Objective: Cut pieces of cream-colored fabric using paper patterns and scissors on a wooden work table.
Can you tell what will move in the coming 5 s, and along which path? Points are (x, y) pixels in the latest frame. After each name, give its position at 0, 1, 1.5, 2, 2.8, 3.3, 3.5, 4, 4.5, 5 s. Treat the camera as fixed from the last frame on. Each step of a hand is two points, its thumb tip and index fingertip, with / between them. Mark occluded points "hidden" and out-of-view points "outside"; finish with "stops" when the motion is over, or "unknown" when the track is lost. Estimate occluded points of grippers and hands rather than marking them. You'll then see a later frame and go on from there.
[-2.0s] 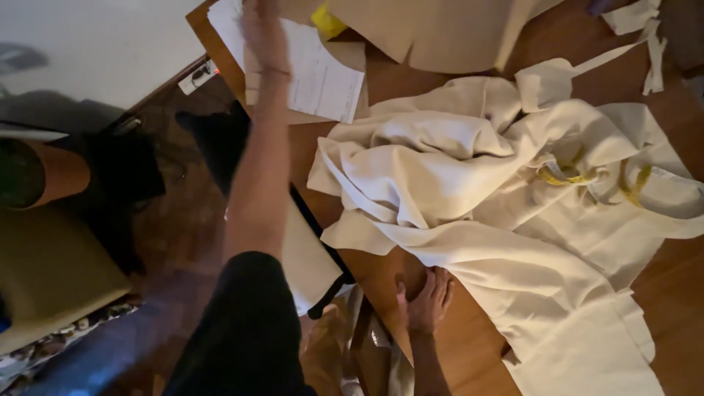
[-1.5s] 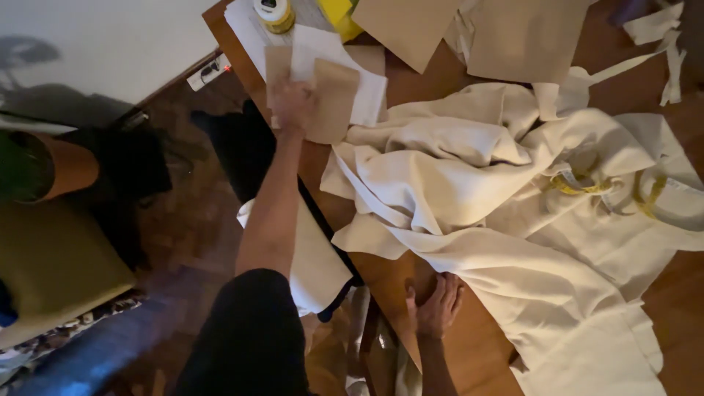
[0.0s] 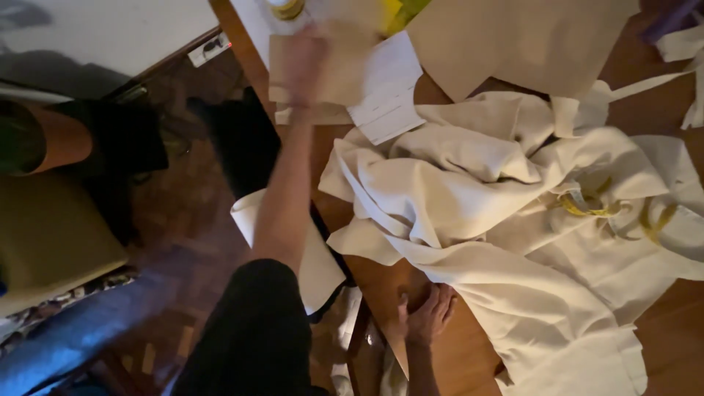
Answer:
narrow folded brown paper pattern: hidden hidden hidden hidden (459, 133) (550, 326) stops
large brown paper pattern: (517, 44) (517, 44) (517, 44) (517, 44) (517, 44) (517, 44) (528, 23) (490, 7) (433, 5) (400, 43)
stack of brown paper patterns: (321, 72) hidden hidden (294, 95) (333, 75) stops

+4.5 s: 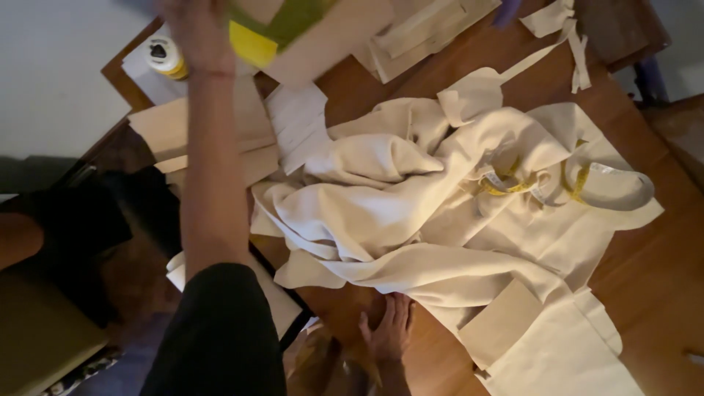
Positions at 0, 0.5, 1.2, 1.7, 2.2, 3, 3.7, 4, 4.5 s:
narrow folded brown paper pattern: (500, 322) (500, 322) (500, 322) (500, 322) (500, 322) (545, 346) outside outside outside
curved brown paper pattern: hidden hidden hidden hidden (381, 78) outside outside outside outside
large brown paper pattern: (324, 38) (305, 78) (260, 86) (260, 86) (260, 86) (260, 86) hidden hidden hidden
left hand: outside (346, 54)/(330, 22) (398, 14)/outside unknown
right hand: (363, 313)/(391, 294) (363, 309)/(391, 289) (365, 308)/(395, 294) (368, 308)/(397, 292) (367, 305)/(395, 286) outside outside outside outside

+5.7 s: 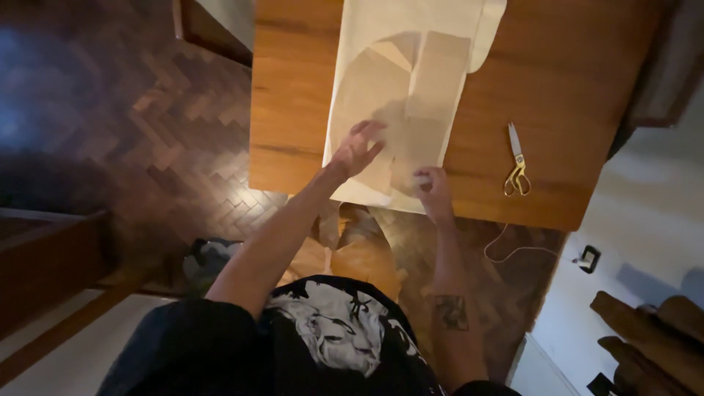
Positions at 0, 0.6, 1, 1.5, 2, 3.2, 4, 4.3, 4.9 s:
left hand: (382, 145)/(383, 125) (342, 95)/(352, 83) (341, 78)/(348, 68) (338, 77)/(343, 63) (338, 75)/(340, 61) (384, 128)/(402, 61) (384, 124)/(406, 56) stops
right hand: (416, 187)/(418, 173) (417, 195)/(435, 167) (418, 194)/(438, 167) (420, 189)/(432, 164) (417, 196)/(432, 169) (429, 116)/(444, 85) (416, 124)/(426, 69) stops

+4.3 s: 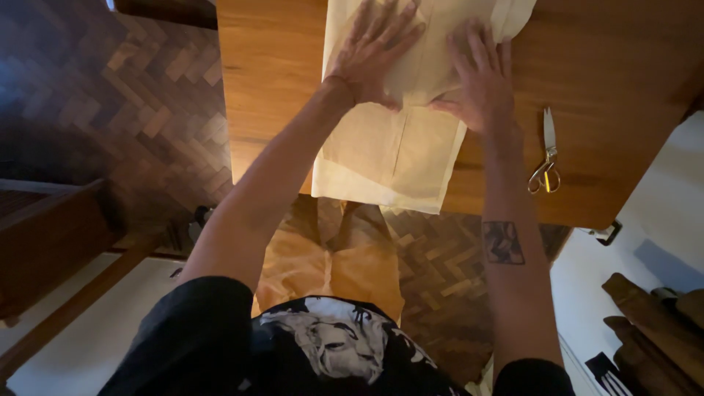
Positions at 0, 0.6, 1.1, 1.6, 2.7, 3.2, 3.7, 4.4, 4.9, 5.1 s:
yellow measuring tape: hidden hidden hidden hidden hidden outside outside outside (566, 173) (507, 155)
left hand: (394, 109)/(423, 22) (394, 109)/(420, 23) (399, 115)/(412, 22) (308, 158)/(291, 138) (304, 168)/(284, 150) (248, 190)/(244, 186) unknown
right hand: (432, 111)/(451, 35) (429, 110)/(451, 34) (439, 126)/(464, 55) (429, 202)/(461, 139) (431, 196)/(497, 151) (585, 77)/(617, 56) outside (685, 146)/(675, 120) (513, 204)/(505, 188) (453, 195)/(450, 180)

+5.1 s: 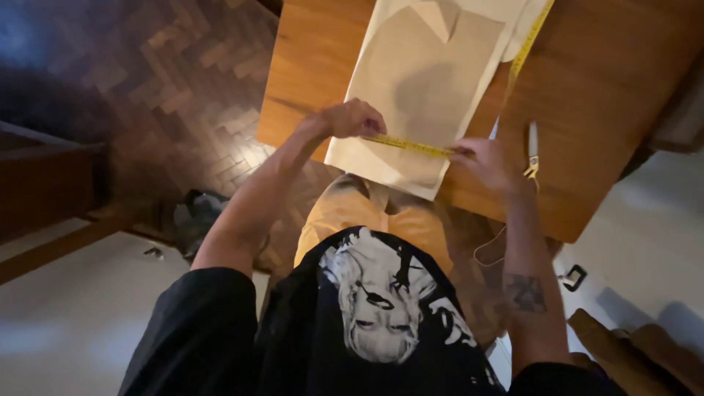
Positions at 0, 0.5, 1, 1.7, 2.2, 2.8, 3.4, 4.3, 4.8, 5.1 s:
yellow measuring tape: (504, 105) (472, 98) (473, 97) (471, 104) (476, 120) (476, 124) (475, 131) stops
left hand: (376, 136)/(382, 132) (354, 112)/(357, 111) (355, 118)/(358, 116) (354, 121)/(357, 127) (350, 122)/(354, 127) (350, 122)/(353, 129) (350, 125)/(351, 130) (356, 122)/(356, 127) stops
right hand: (452, 158)/(450, 148) (414, 148)/(414, 141) (413, 153)/(412, 144) (422, 167)/(417, 160) (438, 173)/(430, 165) stops

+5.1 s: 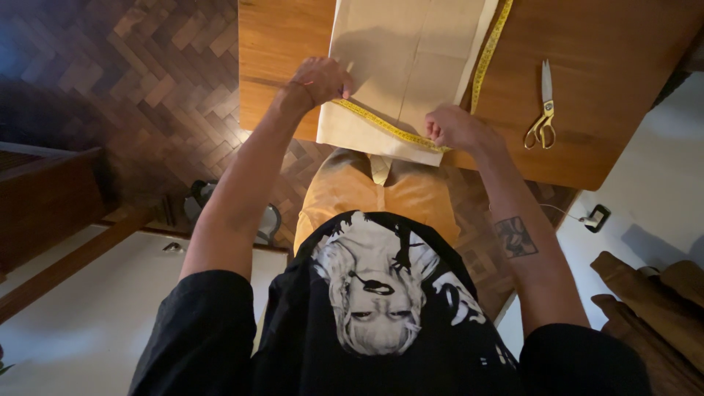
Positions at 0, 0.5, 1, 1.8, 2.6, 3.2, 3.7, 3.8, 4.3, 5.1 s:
yellow measuring tape: (476, 86) (476, 86) (475, 85) outside outside stops
gold-handled scissors: (547, 108) (547, 108) (547, 108) (547, 108) (547, 108) (547, 108) (547, 108) (547, 108) (547, 108) (516, 98)
narrow folded brown paper pattern: (441, 62) (441, 62) (441, 62) (441, 62) (449, 37) (447, 42) stops
curved brown paper pattern: (377, 51) (377, 51) (377, 51) (377, 51) (378, 26) stops
left hand: (345, 89)/(345, 97) (345, 91)/(343, 96) (344, 89)/(343, 96) (428, 80)/(435, 38) (442, 36)/outside stops
right hand: (438, 142)/(431, 135) (435, 143)/(427, 136) (436, 143)/(428, 135) (627, 17)/(641, 4) (466, 78)/(476, 65) (461, 52)/(467, 60) (461, 52)/(470, 59) (461, 51)/(470, 59) (501, 56)/(510, 58) (501, 127)/(520, 119)

